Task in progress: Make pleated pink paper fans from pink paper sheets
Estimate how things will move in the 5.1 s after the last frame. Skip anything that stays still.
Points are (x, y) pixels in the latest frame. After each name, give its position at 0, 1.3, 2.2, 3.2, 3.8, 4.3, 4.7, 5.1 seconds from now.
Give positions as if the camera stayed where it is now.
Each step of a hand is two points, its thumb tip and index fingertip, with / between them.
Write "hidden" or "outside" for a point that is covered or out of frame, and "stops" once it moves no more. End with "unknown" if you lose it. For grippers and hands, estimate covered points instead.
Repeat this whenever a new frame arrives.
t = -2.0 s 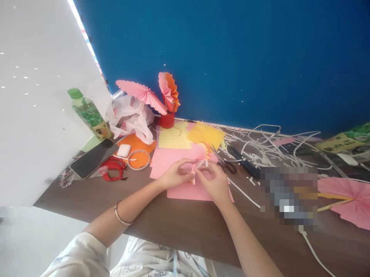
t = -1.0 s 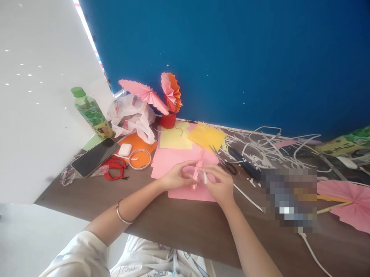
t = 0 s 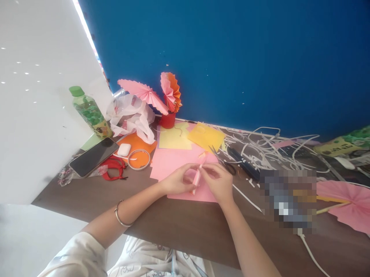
pleated pink paper fan with yellow-orange edge: (198, 175) (196, 179) (199, 184) (198, 185) (197, 184) stops
left hand: (197, 187)/(201, 165) (199, 180)/(186, 169) (201, 187)/(197, 180) (201, 186)/(206, 165) stops
right hand: (201, 168)/(200, 168) (196, 169)/(198, 171) (202, 163)/(206, 176) (207, 167)/(204, 164) (208, 167)/(204, 166) (209, 167)/(207, 165) stops

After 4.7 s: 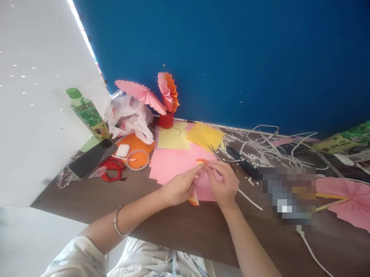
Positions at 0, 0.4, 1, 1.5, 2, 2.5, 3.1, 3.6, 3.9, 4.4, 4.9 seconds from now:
pleated pink paper fan with yellow-orange edge: (196, 182) (197, 181) (196, 182) (196, 183) (198, 186) (198, 186) (197, 184) (198, 182) (198, 182) (199, 181) (202, 170)
left hand: (198, 182)/(203, 164) (193, 185)/(205, 166) (198, 182)/(205, 164) (199, 184)/(200, 158) (202, 187)/(207, 162) (200, 188)/(206, 163) (199, 184)/(205, 163) (199, 182)/(206, 164) (199, 183)/(206, 164) (198, 183)/(207, 165) (189, 186)/(207, 170)
right hand: (207, 166)/(206, 165) (208, 167)/(206, 166) (206, 169)/(202, 168) (204, 170)/(200, 171) (207, 168)/(206, 168) (209, 167)/(207, 166) (208, 167)/(207, 167) stops

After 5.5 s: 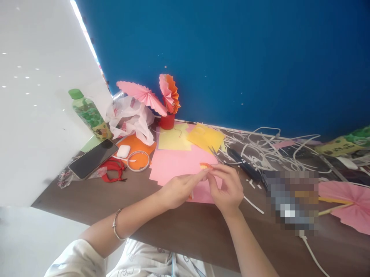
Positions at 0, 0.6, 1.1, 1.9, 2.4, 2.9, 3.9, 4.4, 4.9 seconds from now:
left hand: (190, 188)/(206, 171) (191, 185)/(206, 168) (193, 186)/(205, 169) (192, 187)/(207, 176) (190, 187)/(206, 175) (192, 184)/(213, 177) (192, 183)/(208, 170) (189, 185)/(207, 172) (195, 187)/(211, 173)

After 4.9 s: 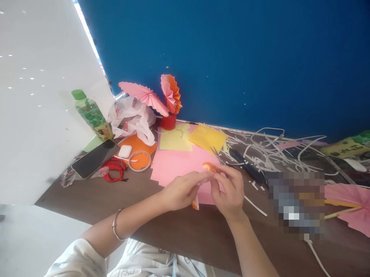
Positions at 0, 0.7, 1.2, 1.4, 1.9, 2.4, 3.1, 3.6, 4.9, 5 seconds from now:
pleated pink paper fan with yellow-orange edge: (206, 172) (195, 175) (192, 176) (191, 176) (187, 169) (176, 160) (180, 160) (190, 165) (197, 172) (197, 172)
left hand: (196, 187)/(212, 174) (196, 177)/(194, 151) (191, 172)/(187, 158) (190, 166)/(191, 165) (181, 158)/(184, 156) (173, 149)/(176, 145) (177, 153)/(171, 155) (187, 162)/(185, 161) (192, 173)/(188, 174) (191, 174)/(189, 173)
right hand: (212, 175)/(208, 174) (198, 178)/(197, 180) (199, 176)/(198, 178) (199, 175)/(198, 178) (201, 176)/(200, 179) (209, 176)/(208, 179) (216, 157)/(216, 151) (199, 169)/(199, 168) (198, 175)/(197, 170) (198, 174)/(197, 170)

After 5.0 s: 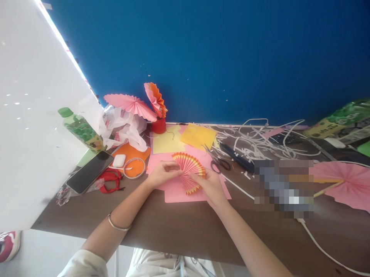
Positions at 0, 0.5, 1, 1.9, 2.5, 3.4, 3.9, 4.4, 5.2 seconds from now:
pleated pink paper fan with yellow-orange edge: (188, 171) (189, 172) (187, 174) (184, 174) (183, 175) (180, 179) (180, 180) (179, 180) (180, 175)
left hand: (183, 173)/(182, 173) (184, 174)/(184, 174) (182, 172)/(182, 167) (180, 172)/(183, 167) (183, 172)/(186, 168) (183, 173)/(186, 170) (183, 173)/(187, 170) (183, 174)/(187, 169) (179, 170)/(178, 166)
right hand: (189, 173)/(189, 169) (188, 172)/(188, 169) (199, 170)/(200, 164) (199, 179)/(193, 178) (198, 178)/(194, 178) (190, 179)/(187, 182) (186, 180)/(181, 180) (185, 178)/(182, 181) (197, 173)/(188, 168)

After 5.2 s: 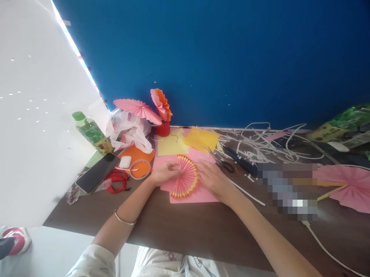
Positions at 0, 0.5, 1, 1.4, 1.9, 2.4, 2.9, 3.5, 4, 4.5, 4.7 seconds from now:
pleated pink paper fan with yellow-orange edge: (185, 176) (183, 163) (184, 159) (183, 157) (189, 154) (191, 158) (189, 159) stops
left hand: (183, 171)/(183, 168) (179, 162)/(178, 162) (178, 159)/(176, 161) (175, 158)/(174, 159) (181, 162)/(178, 157) (185, 166)/(185, 165) (186, 166)/(185, 160) (182, 163)/(183, 162) (187, 167)/(189, 165) (187, 167)/(187, 160) (188, 167)/(183, 156)
right hand: (201, 175)/(192, 170) (201, 158)/(202, 153) (193, 165)/(194, 162) (190, 168)/(194, 162) (196, 166)/(198, 161) (192, 170)/(194, 168) (194, 169)/(198, 172) (188, 172)/(191, 172) (192, 169)/(192, 165) (192, 170)/(190, 161) (189, 171)/(188, 164)

